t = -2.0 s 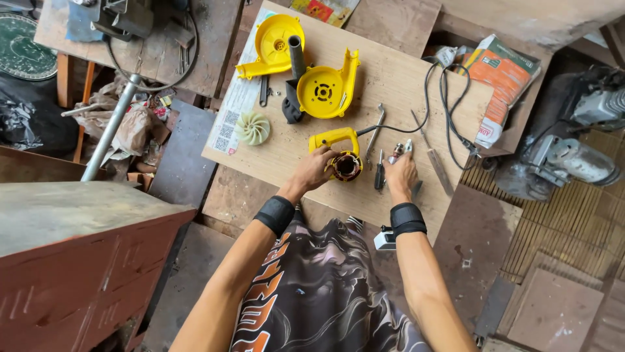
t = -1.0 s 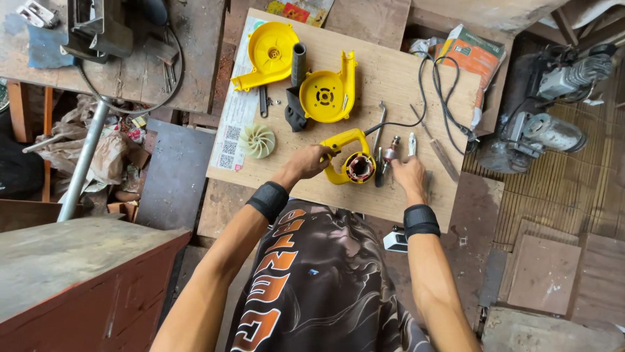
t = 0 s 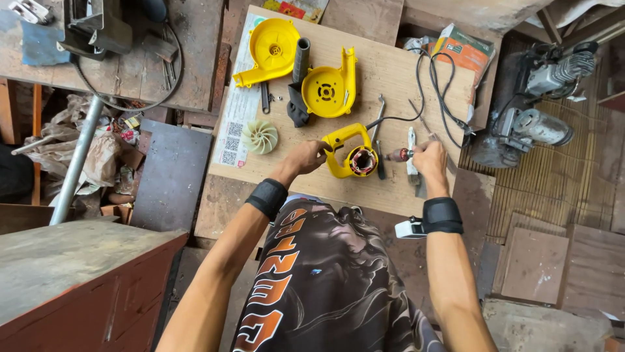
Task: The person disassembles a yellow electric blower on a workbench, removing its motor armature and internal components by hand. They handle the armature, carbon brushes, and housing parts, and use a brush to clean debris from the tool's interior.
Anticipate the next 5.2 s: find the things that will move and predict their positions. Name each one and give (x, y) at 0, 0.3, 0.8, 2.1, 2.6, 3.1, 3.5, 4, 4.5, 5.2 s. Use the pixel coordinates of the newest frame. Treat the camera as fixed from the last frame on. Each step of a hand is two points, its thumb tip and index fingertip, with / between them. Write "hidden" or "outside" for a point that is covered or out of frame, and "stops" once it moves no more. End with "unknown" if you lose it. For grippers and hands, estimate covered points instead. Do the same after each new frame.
copper-wound motor armature: (400, 154) (403, 147) (372, 151) (367, 154) (373, 153) (372, 154) (374, 156) (375, 157) (375, 158) (380, 159)
left hand: (324, 156)/(330, 150) (343, 161)/(348, 151) (352, 172)/(356, 143) (357, 170)/(359, 143) (363, 151)/(356, 147) (364, 152)/(358, 149) (359, 153)/(358, 150) (361, 175)/(360, 149) (362, 176)/(361, 150) (369, 156)/(358, 156)
right hand: (414, 146)/(419, 149) (417, 140)/(421, 139) (380, 145)/(383, 146) (370, 154)/(376, 148) (372, 161)/(379, 150) (372, 163)/(374, 156) (369, 165)/(373, 150) (369, 171)/(374, 153) (370, 171)/(377, 154) (384, 169)/(384, 161)

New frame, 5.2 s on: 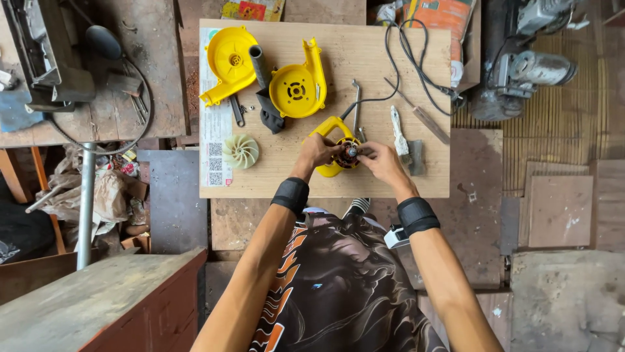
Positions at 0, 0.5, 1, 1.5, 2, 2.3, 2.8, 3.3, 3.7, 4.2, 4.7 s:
left hand: (343, 147)/(333, 148) (342, 143)/(335, 144) (342, 143)/(336, 141) (341, 143)/(334, 145) (340, 140)/(334, 151) (341, 146)/(335, 147) (344, 146)/(335, 145) (339, 146)/(338, 144) (337, 146)/(337, 142) (337, 146)/(338, 143) (341, 166)/(342, 134)
right hand: (359, 158)/(358, 149) (357, 157)/(359, 153) (361, 157)/(361, 152) (362, 154)/(363, 154) (360, 156)/(362, 154) (359, 156)/(362, 152) (362, 156)/(364, 153) (362, 154)/(364, 152) (362, 156)/(364, 152) (362, 156)/(362, 151) (347, 158)/(349, 141)

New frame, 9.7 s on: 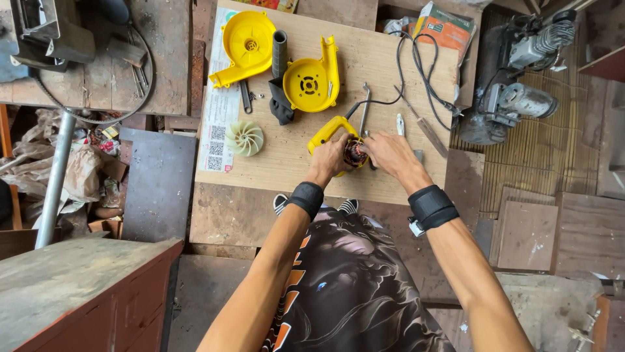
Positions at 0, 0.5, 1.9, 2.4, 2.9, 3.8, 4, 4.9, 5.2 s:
copper-wound motor armature: (358, 151) (357, 150) (362, 155) (364, 154) (415, 134) (405, 126) (404, 123) (412, 114) (412, 130)
left hand: (352, 171)/(347, 138) (354, 172)/(350, 137) (352, 172)/(352, 138) (352, 175)/(351, 142) (358, 160)/(356, 128) (378, 132)/(376, 129) (386, 140)/(381, 116) (355, 152)/(349, 142) (360, 157)/(353, 151)
right hand: (361, 150)/(371, 147) (359, 151)/(367, 148) (359, 167)/(366, 144) (357, 166)/(366, 147) (412, 148)/(419, 125) (411, 139)/(410, 114) (406, 136)/(402, 112) (426, 107)/(417, 106) (422, 125)/(420, 120)

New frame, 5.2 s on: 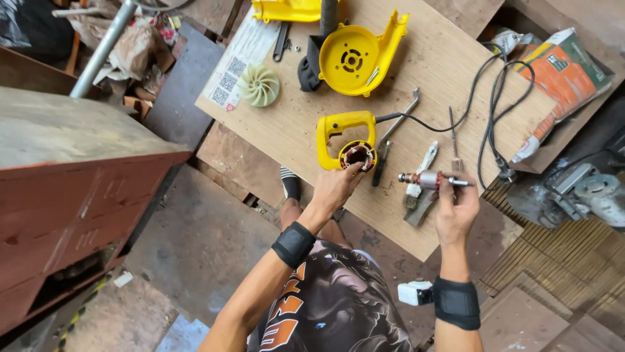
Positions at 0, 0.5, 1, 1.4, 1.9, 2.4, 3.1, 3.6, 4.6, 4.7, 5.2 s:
copper-wound motor armature: (432, 180) (419, 181) (404, 166) (381, 163) (358, 173) (357, 173) (358, 175) (363, 175) stops
yellow motor housing with handle: (350, 145) (353, 145) (352, 144) (349, 147) (343, 159) (343, 160) (344, 159) (347, 161) stops
left hand: (363, 175)/(362, 164) (367, 177)/(369, 166) (365, 177)/(367, 166) (361, 180)/(362, 169) (357, 190)/(340, 156) (363, 190)/(344, 156) (364, 193)/(346, 156) (365, 195)/(350, 159) stops
right hand: (445, 181)/(447, 175) (428, 181)/(434, 175) (411, 170)/(419, 161) (381, 169)/(390, 157) (357, 180)/(363, 167) (356, 179)/(360, 166) (356, 182)/(363, 169) (357, 181)/(368, 172) (365, 184)/(375, 180) (362, 190)/(372, 171) (363, 193)/(364, 168)

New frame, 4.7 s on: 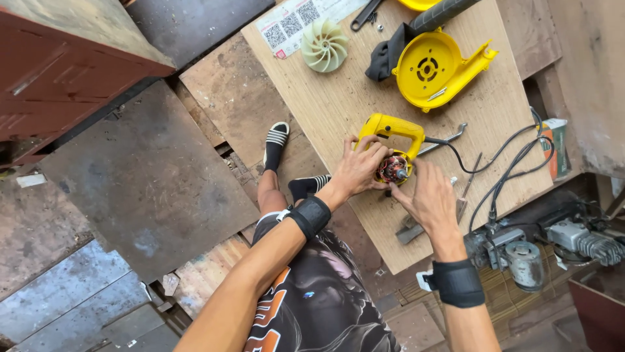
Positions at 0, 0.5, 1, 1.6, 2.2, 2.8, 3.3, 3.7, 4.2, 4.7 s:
right hand: (393, 182)/(413, 169) (389, 185)/(404, 162) (387, 181)/(399, 157) (391, 177)/(404, 164) (390, 174)/(407, 161) (388, 176)/(411, 169) (389, 173)/(403, 158) (387, 178)/(407, 162) (389, 170)/(405, 166) (391, 169)/(409, 162)

